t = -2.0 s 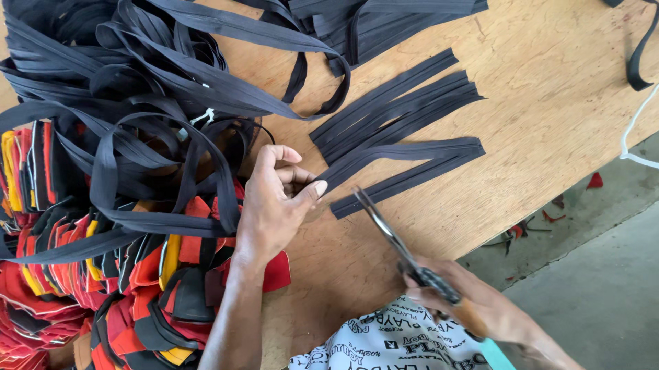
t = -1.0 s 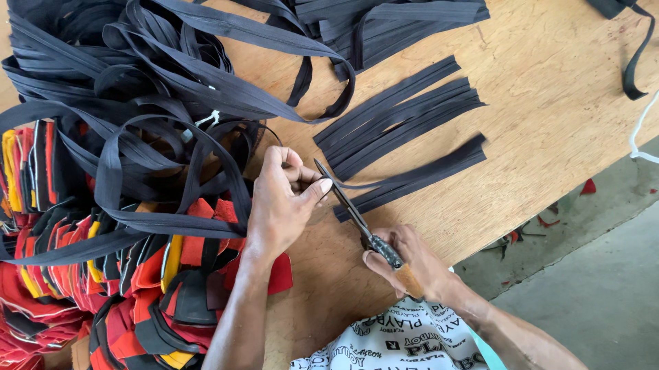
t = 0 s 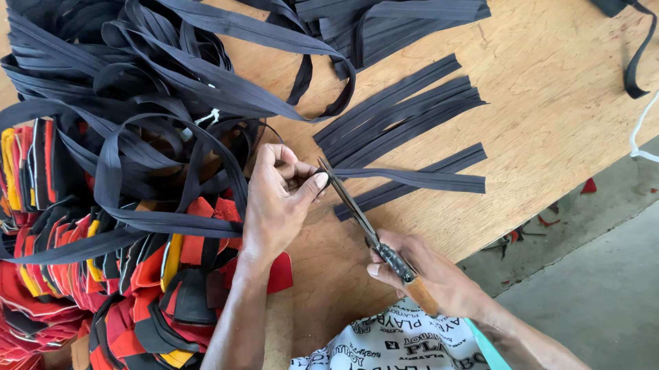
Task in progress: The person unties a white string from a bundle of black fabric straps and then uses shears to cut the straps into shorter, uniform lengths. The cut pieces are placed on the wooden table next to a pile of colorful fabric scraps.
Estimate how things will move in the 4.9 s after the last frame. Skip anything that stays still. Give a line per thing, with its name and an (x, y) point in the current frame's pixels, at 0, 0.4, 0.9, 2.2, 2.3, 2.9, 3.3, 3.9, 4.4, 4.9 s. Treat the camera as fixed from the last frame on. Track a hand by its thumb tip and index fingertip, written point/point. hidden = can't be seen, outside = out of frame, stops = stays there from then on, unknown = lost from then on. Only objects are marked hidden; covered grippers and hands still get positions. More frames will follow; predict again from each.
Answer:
large metal shears: (375, 241) (378, 232) (445, 232) (504, 239) (497, 238) (502, 222) (501, 219) (499, 216) (413, 270) (377, 245)
long black fabric strap: (317, 173) (305, 169) (284, 211) (337, 212) (337, 209) (329, 207) (337, 193) (320, 202) (320, 180) (323, 183)
short black strap piece: hidden (413, 173) (410, 138) (408, 132) stops
left hand: (323, 175)/(297, 162) (311, 169)/(303, 155) (339, 188)/(354, 145) (470, 154)/(461, 121) (472, 148)/(460, 119) (460, 150)/(445, 136) (347, 194)/(337, 166) (327, 202)/(314, 171) (325, 184)/(301, 157) (331, 183)/(303, 169)
right hand: (373, 275)/(377, 245) (377, 263)/(381, 256) (466, 267)/(450, 284) (506, 267)/(490, 280) (500, 265)/(486, 278) (513, 241)/(495, 266) (513, 242)/(496, 265) (512, 240)/(495, 262) (433, 294)/(420, 290) (377, 278)/(377, 241)

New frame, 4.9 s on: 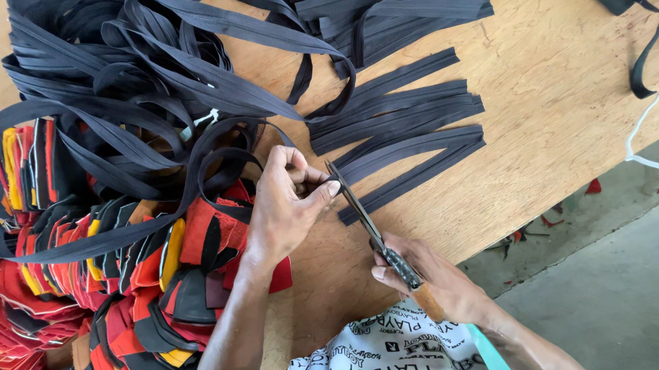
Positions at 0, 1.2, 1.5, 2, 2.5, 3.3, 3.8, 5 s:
large metal shears: (379, 245) (448, 219) (489, 212) (515, 222) (503, 223) (506, 213) stops
long black fabric strap: (325, 182) (291, 218) (286, 217) (321, 209) (340, 209) (364, 190) (341, 218) (332, 202)
left hand: (333, 182)/(306, 168) (352, 184)/(375, 147) (364, 175)/(376, 146) (436, 174)/(442, 135) (467, 147)/(452, 111) (376, 190)/(369, 159) (349, 231)/(341, 193) (337, 201)/(323, 181)
right hand: (378, 277)/(379, 241) (442, 244)/(457, 266) (481, 239)/(493, 261) (520, 261)/(497, 269) (507, 260)/(488, 267) (515, 236)/(497, 256) (513, 239)/(496, 258) (510, 240)/(496, 258)

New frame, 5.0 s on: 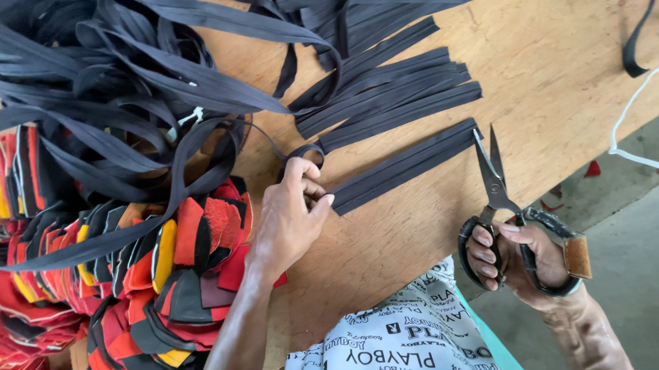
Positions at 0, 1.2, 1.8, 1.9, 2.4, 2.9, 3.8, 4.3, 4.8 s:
large metal shears: (499, 199) (454, 259) (381, 248) (382, 249) (396, 244) (456, 221) (466, 197) (514, 209) (497, 210)
long black fabric strap: (324, 196) (323, 190) (325, 188) (325, 189) (294, 204) (309, 210) (342, 182) (366, 232) (378, 218)
left hand: (330, 196)/(314, 175) (325, 193)/(298, 170) (330, 190)/(299, 171) (330, 190)/(299, 171) (251, 231)/(234, 212) (324, 214)/(332, 184) (339, 190)/(348, 173) (436, 150)/(419, 131) (444, 141)/(428, 121)
right hand: (505, 226)/(492, 246) (441, 279)/(438, 273) (379, 277)/(381, 251) (376, 274)/(383, 258) (391, 267)/(400, 275) (439, 238)/(458, 263) (460, 224)/(472, 244) (510, 240)/(493, 253) (498, 236)/(486, 254)

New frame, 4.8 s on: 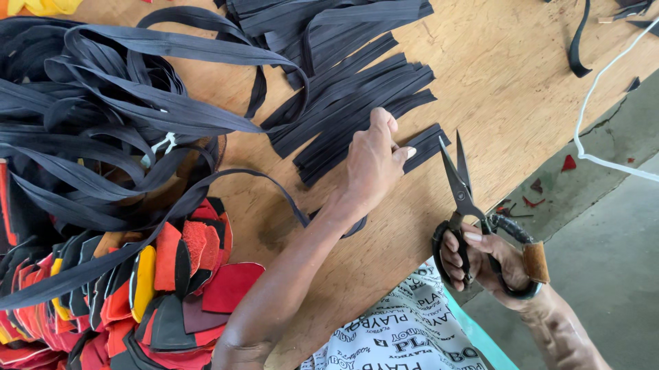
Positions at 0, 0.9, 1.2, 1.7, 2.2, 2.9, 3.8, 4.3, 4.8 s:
large metal shears: (465, 208) (468, 199) (464, 199) (466, 199) (424, 258) (361, 260) (441, 222) (453, 190) (477, 214)
long black fabric strap: (355, 226) (304, 208) (288, 219) (287, 218) (285, 207) (287, 203) (248, 199) (255, 183) (305, 189)
short black strap piece: hidden hidden hidden hidden hidden hidden (375, 152) (367, 140) (367, 140)
left hand: (410, 146)/(392, 129) (319, 208)/(306, 181) (299, 215)/(282, 189) (298, 215)/(279, 188) (292, 208)/(272, 185) (295, 205)/(270, 192) (296, 216)/(323, 177) (329, 197)/(321, 183) (409, 170)/(411, 141)
right hand: (468, 233)/(460, 251) (476, 218)/(466, 241) (474, 220)/(465, 242) (472, 220)/(464, 242) (423, 278)/(426, 293) (362, 289)/(367, 265) (446, 254)/(446, 269) (462, 214)/(457, 235) (485, 247)/(475, 261)

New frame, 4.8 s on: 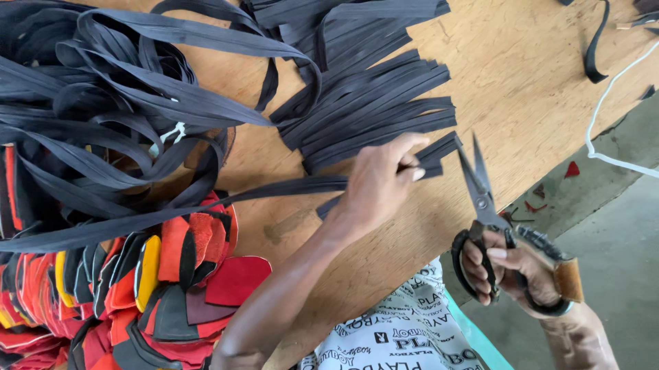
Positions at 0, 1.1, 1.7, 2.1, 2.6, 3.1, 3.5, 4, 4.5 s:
large metal shears: (488, 217) (483, 206) (481, 205) (481, 204) (406, 277) (366, 256) (360, 251) (363, 252) (382, 245)
long black fabric strap: (314, 185) (309, 202) (300, 208) (298, 210) (297, 202) (306, 203) (302, 202) (299, 196) (280, 201)
left hand: (420, 169)/(424, 140) (404, 162)/(395, 136) (308, 207)/(296, 181) (307, 208)/(293, 181) (308, 201)/(290, 180) (314, 202)/(293, 189) (312, 200)/(289, 189) (308, 194)/(286, 185) (291, 202)/(283, 191)
right hand: (496, 251)/(484, 264) (493, 230)/(482, 250) (489, 227)/(480, 249) (489, 228)/(479, 249) (410, 299)/(407, 301) (363, 285)/(372, 259) (356, 276)/(371, 261) (355, 276)/(368, 270) (379, 272)/(388, 279)

